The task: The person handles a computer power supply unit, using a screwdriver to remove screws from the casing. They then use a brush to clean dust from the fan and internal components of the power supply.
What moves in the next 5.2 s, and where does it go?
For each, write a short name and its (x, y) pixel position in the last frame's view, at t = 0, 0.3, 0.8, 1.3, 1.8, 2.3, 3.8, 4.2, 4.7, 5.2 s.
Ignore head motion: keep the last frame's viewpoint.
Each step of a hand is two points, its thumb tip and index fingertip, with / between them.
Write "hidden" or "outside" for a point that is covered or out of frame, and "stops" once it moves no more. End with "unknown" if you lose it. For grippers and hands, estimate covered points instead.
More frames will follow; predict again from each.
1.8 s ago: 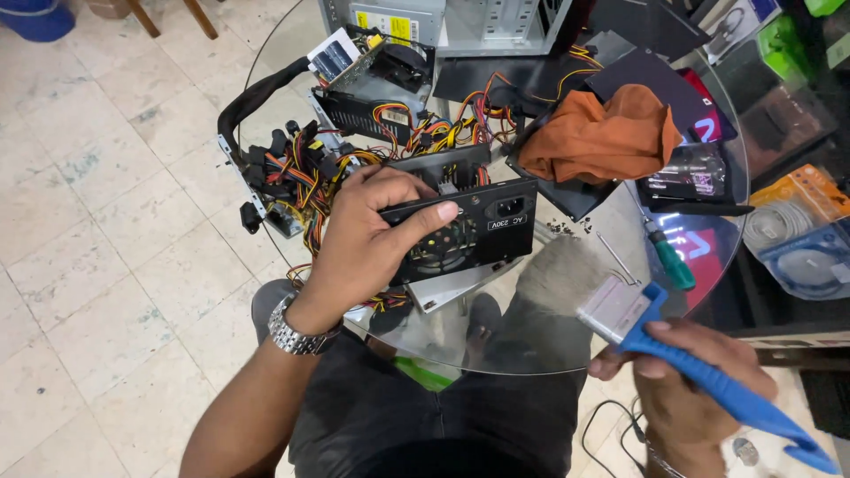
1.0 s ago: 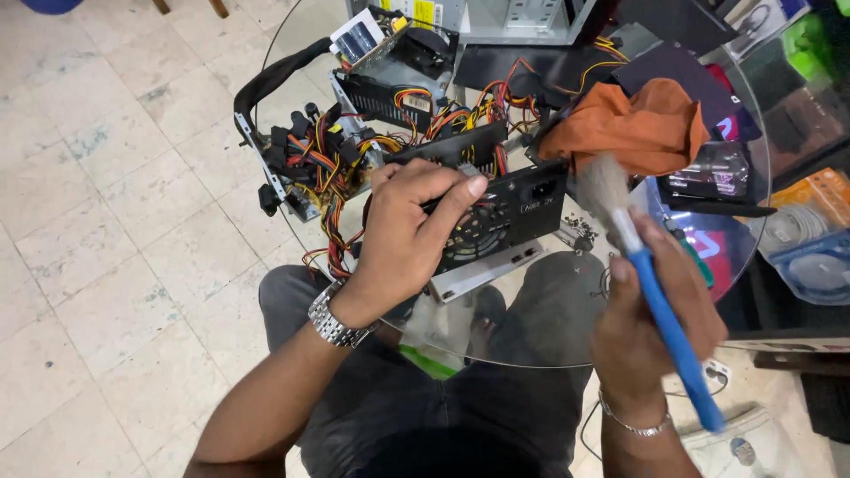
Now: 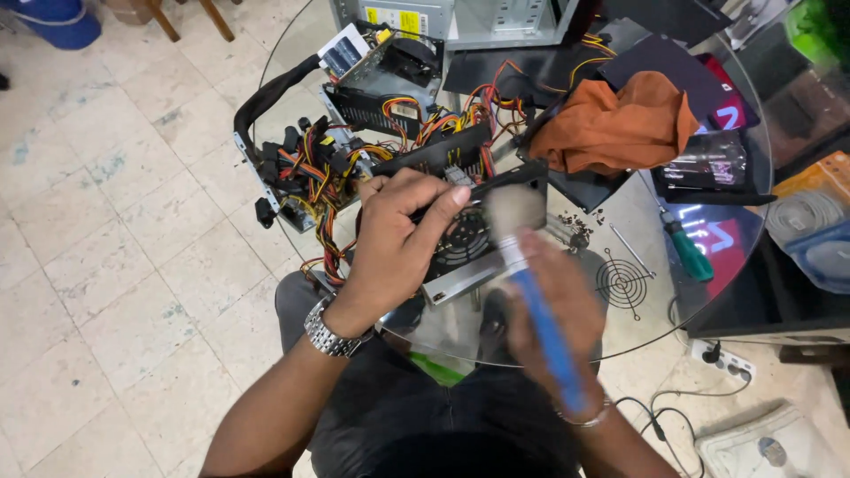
blue-handled paintbrush: (527, 289) (520, 308) (590, 307) (529, 343) (519, 324) (566, 297) (505, 191) (568, 172) (596, 154) (580, 189)
open black power supply unit: (465, 206) (465, 204) (472, 202) (481, 198) (477, 200) (475, 192) (418, 156) (461, 136) stops
black cooling fan with red blades: (452, 236) hidden hidden hidden (394, 236) hidden (386, 203) (430, 175) (455, 167) (439, 170)
left hand: (463, 195)/(464, 214) (473, 205)/(470, 221) (481, 219)/(477, 232) (439, 218)/(481, 230) (487, 230)/(464, 252) (468, 181)/(435, 235) (404, 250)/(388, 150) (455, 214)/(425, 114) (466, 197)/(452, 105) (460, 200)/(451, 109)
right hand: (510, 307)/(513, 281) (492, 313)/(502, 282) (553, 305)/(562, 277) (520, 325)/(518, 313) (498, 313)/(507, 292) (526, 298)/(534, 277) (454, 217)/(456, 178) (500, 188)/(504, 169) (518, 194)/(524, 168) (515, 182)/(519, 162)

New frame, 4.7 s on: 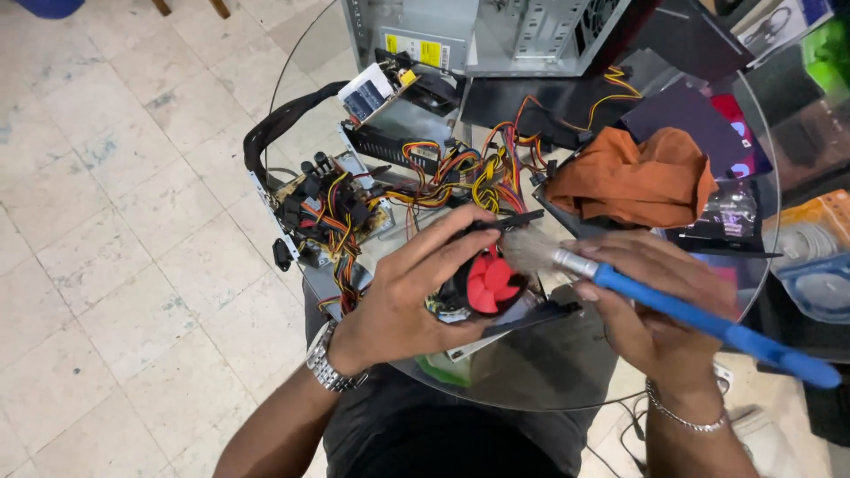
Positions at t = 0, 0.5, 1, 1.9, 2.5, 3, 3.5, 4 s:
blue-handled paintbrush: (631, 289) (618, 338) (617, 344) (587, 345) (680, 272) (488, 264) (431, 281) (476, 294)
black cooling fan with red blades: (491, 283) (475, 282) (487, 273) (504, 275) (487, 288) (523, 330) (513, 330) (519, 335)
left hand: (499, 305)/(493, 229) (492, 305)/(491, 232) (504, 310)/(499, 228) (520, 305)/(520, 233) (500, 330)/(498, 239) (531, 373)/(540, 358) (517, 366)/(528, 348) (516, 371)/(532, 350)
right hand: (551, 314)/(558, 287) (554, 318)/(557, 293) (589, 334)/(585, 337) (588, 342)/(578, 343) (622, 269)/(616, 238) (466, 289)/(447, 261) (421, 323)/(406, 300) (455, 315)/(433, 292)

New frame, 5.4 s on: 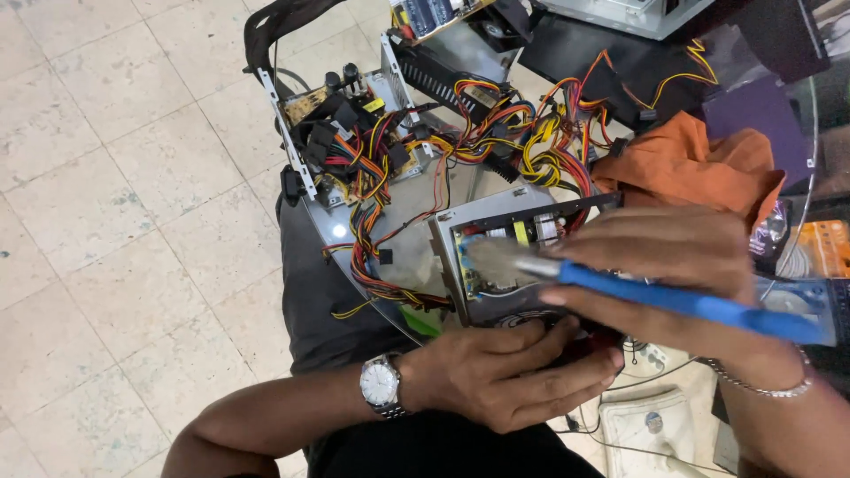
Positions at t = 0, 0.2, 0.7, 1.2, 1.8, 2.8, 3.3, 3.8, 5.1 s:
blue-handled paintbrush: (604, 283) (544, 301) (470, 287) (451, 315) (688, 230) (695, 232) (807, 358) (710, 320) (713, 322)
black cooling fan with red blades: (578, 345) (566, 360) hidden hidden (583, 319) (593, 321) (583, 348) (588, 332) (562, 300)
left hand: (588, 380)/(608, 367) (584, 385)/(608, 372) (577, 384)/(601, 363) (560, 376)/(591, 358) (577, 377)/(604, 348) (578, 365)/(598, 349) (569, 373)/(576, 322) (566, 363)/(585, 292) (567, 307)/(486, 329)
right hand: (539, 293)/(553, 252) (486, 298)/(500, 277) (443, 280)/(487, 288) (426, 303)/(472, 305) (622, 248)/(629, 229) (630, 238)/(641, 261) (750, 336)/(789, 328) (658, 347)/(689, 316) (604, 343)/(616, 305)

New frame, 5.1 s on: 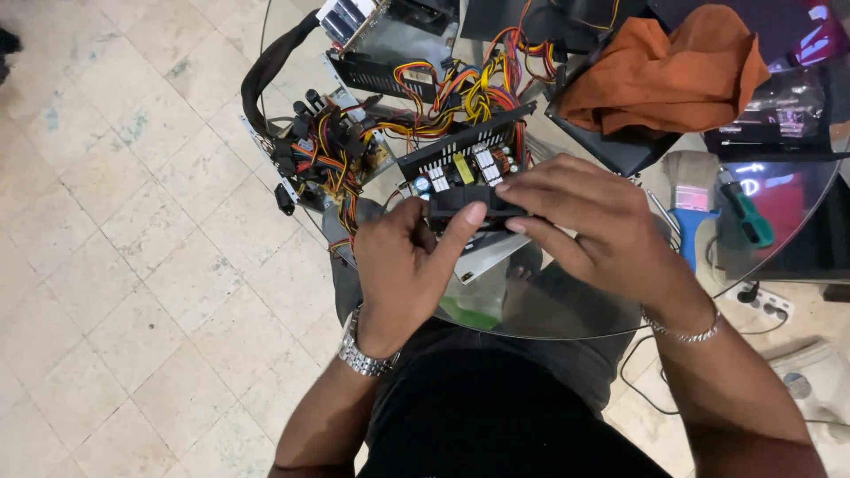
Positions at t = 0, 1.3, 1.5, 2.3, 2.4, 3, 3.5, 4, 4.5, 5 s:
open black power supply unit: (471, 179) (476, 178) (478, 175) (478, 184) (475, 182) (484, 191) (488, 189) stops
black cooling fan with red blades: (465, 207) (483, 210) (477, 204) (487, 222) (487, 229) (511, 243) (518, 242) (514, 220) (506, 215) (507, 212)
left hand: (473, 212)/(420, 255) (461, 197)/(460, 167) (453, 184)/(455, 158) (467, 216)/(460, 195) (471, 230)/(464, 207) (530, 253)/(531, 222) (530, 252)/(535, 226) (534, 238)/(534, 213) (531, 236)/(530, 208) (528, 234)/(526, 207)
right hand: (511, 234)/(504, 194) (536, 171)/(524, 147) (522, 155)/(513, 144) (522, 190)/(518, 176) (525, 205)/(521, 189) (544, 237)/(534, 223) (639, 216)/(639, 195) (713, 210)/(710, 211) (638, 213)/(631, 209) (664, 194)/(660, 188)

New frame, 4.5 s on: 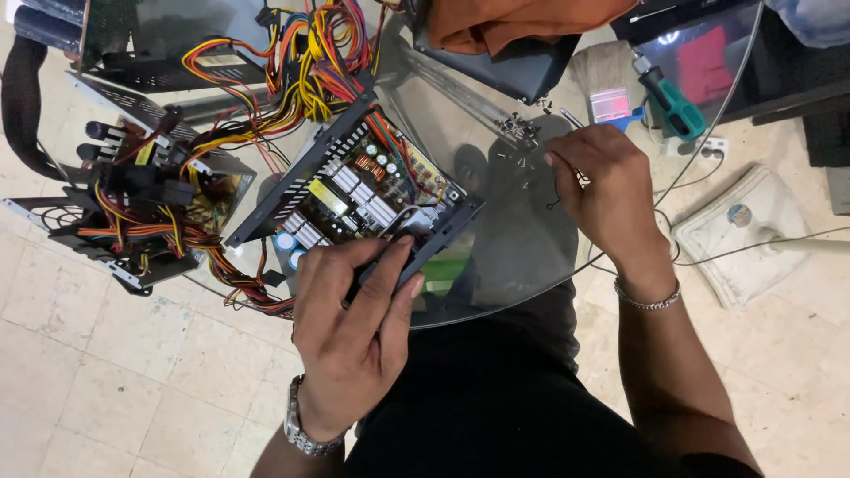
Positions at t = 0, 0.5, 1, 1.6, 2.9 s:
open black power supply unit: (356, 199) (352, 195) (352, 198) (358, 220) (349, 226)
black cooling fan with red blades: (379, 263) (380, 255) (380, 258) (385, 280) (379, 283)
small screw: hidden hidden hidden (555, 191) (431, 277)
left hand: (418, 280)/(406, 241) (414, 278)/(402, 239) (417, 280)/(405, 239) (418, 293)/(412, 250) (417, 300)/(408, 261)
right hand: (552, 153)/(543, 151) (576, 119)/(569, 113) (548, 105)/(554, 111) (550, 191)/(553, 192) (442, 276)/(442, 266)

